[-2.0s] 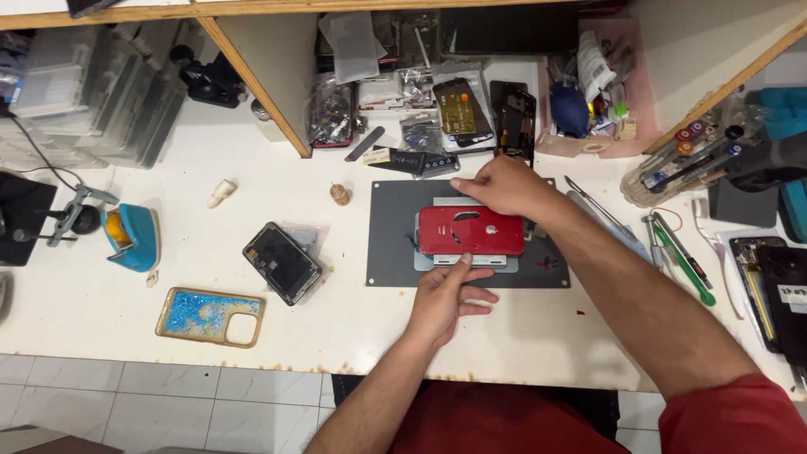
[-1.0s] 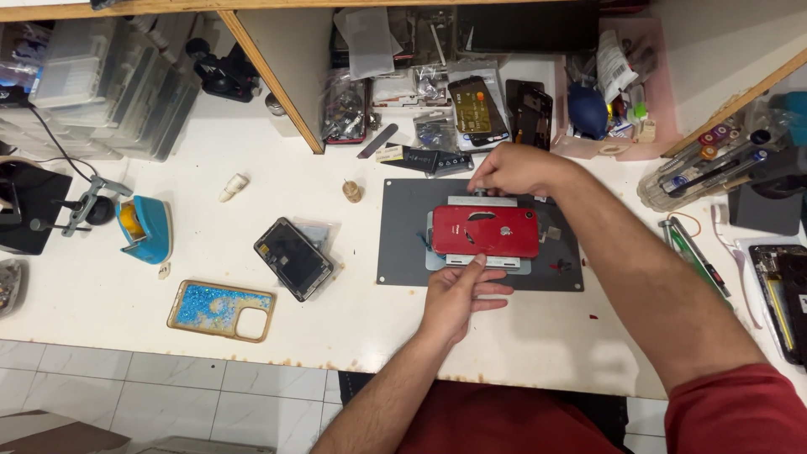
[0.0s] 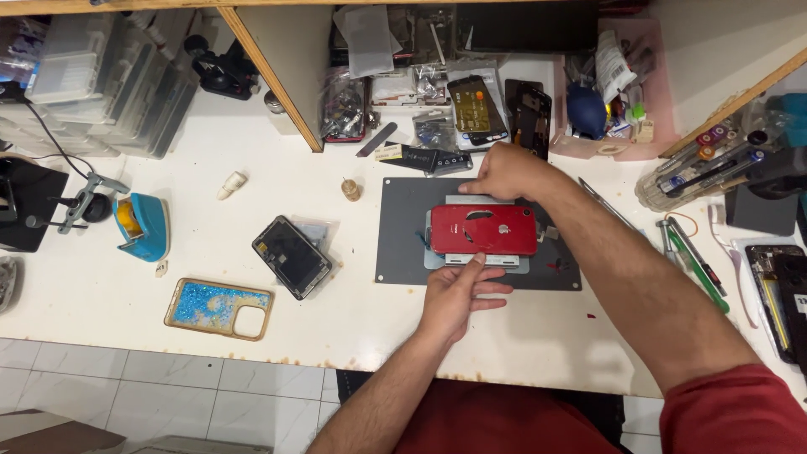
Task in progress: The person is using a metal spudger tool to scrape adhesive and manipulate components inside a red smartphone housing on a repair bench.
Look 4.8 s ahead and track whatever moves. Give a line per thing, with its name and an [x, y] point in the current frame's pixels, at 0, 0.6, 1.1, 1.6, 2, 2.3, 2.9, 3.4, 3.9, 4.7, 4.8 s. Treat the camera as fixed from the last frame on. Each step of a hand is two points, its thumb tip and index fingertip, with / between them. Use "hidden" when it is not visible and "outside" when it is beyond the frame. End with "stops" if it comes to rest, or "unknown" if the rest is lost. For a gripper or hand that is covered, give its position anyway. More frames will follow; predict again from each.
left hand: [484, 253]/[495, 270] [484, 253]/[497, 269] [485, 254]/[496, 270] [486, 254]/[495, 270] [434, 236]/[428, 241] [438, 224]/[435, 223] [416, 219]/[425, 201] [426, 238]/[426, 216] [430, 243]/[414, 227] [453, 260]/[423, 222] [454, 261]/[424, 223]
right hand: [466, 191]/[477, 192] [465, 186]/[477, 185] [465, 183]/[476, 185] [469, 186]/[465, 186] [526, 195]/[543, 211] [535, 222]/[542, 231] [530, 243]/[537, 207] [527, 265]/[531, 229] [527, 186]/[526, 174] [474, 181]/[480, 186] [471, 183]/[481, 189]

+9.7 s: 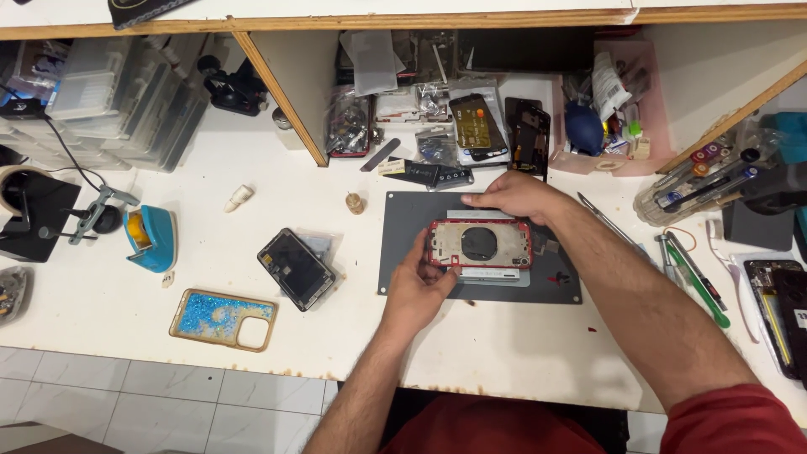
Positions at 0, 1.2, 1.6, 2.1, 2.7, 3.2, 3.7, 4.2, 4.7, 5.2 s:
green plastic pry tool: [697, 284] [697, 284] [697, 284] [697, 284] [697, 284] [704, 267] [698, 273] [699, 269] [696, 258] [700, 287]
left hand: [456, 272]/[424, 236] [456, 270]/[428, 239] [429, 245]/[434, 238] [431, 247]/[435, 243] [452, 266]/[461, 296] [455, 271]/[463, 300] [456, 270]/[464, 290] [454, 272]/[463, 290] [453, 273]/[462, 286] [455, 271]/[462, 294]
right hand: [465, 200]/[480, 205] [465, 198]/[476, 202] [529, 222]/[527, 232] [538, 220]/[530, 220] [701, 269]/[697, 262] [682, 291]/[692, 271] [693, 307]/[693, 286] [670, 278]/[680, 260] [667, 254]/[670, 249] [624, 244]/[626, 238]

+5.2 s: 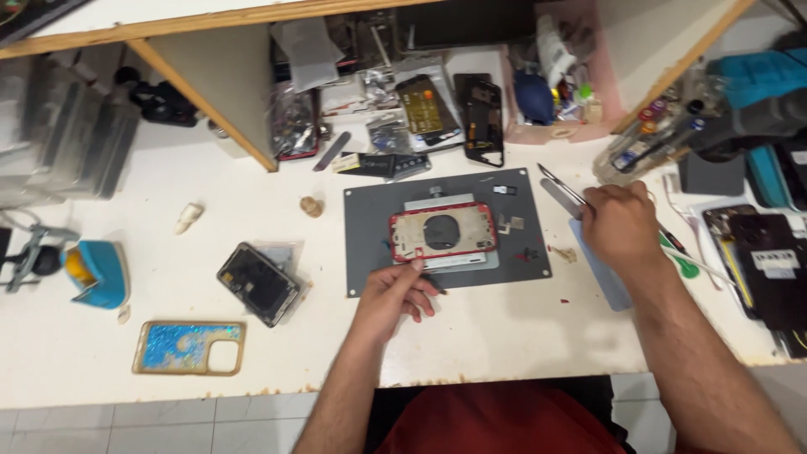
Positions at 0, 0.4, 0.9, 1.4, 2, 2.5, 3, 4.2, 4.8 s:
metal spudger: [571, 192] [563, 193] [479, 200] [487, 205] [488, 204] [485, 202] [488, 201] [494, 200] [495, 201]
right hand: [586, 209]/[588, 202] [588, 206]/[591, 210] [524, 207]/[508, 193] [520, 205]/[509, 204] [516, 208]/[501, 205] stops

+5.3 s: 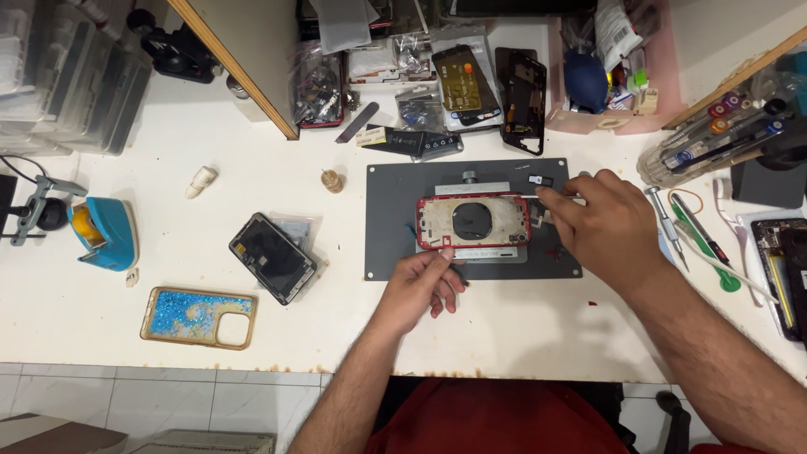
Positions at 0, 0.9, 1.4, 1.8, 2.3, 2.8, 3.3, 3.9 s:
metal spudger: [555, 198] [550, 196] [543, 197] [540, 197] [525, 197] [519, 195] [520, 196] [507, 195]
right hand: [557, 197]/[540, 194] [561, 199]/[539, 194] [538, 202]/[532, 193] [537, 203]/[531, 195] [526, 206]/[521, 195] [523, 201]/[519, 195] [523, 202]/[518, 196] [510, 198]/[502, 191]

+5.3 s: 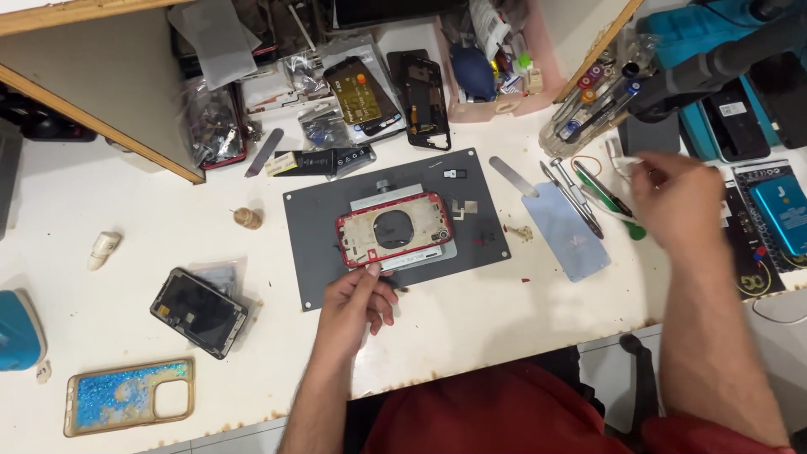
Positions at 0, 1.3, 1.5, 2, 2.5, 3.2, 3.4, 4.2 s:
black-handled scraper tool: hidden [609, 111] [638, 107] [488, 166] [454, 149] [416, 195] stops
left hand: [376, 264]/[390, 297] [378, 264]/[392, 297] [376, 264]/[391, 297] [365, 263]/[356, 301] [338, 217]/[347, 192] [365, 200]/[367, 197] stops
right hand: [631, 166]/[638, 153] [583, 122]/[589, 141] [611, 113]/[609, 118] [469, 171]/[480, 163] [447, 145]/[442, 146] [427, 192]/[420, 192] stops

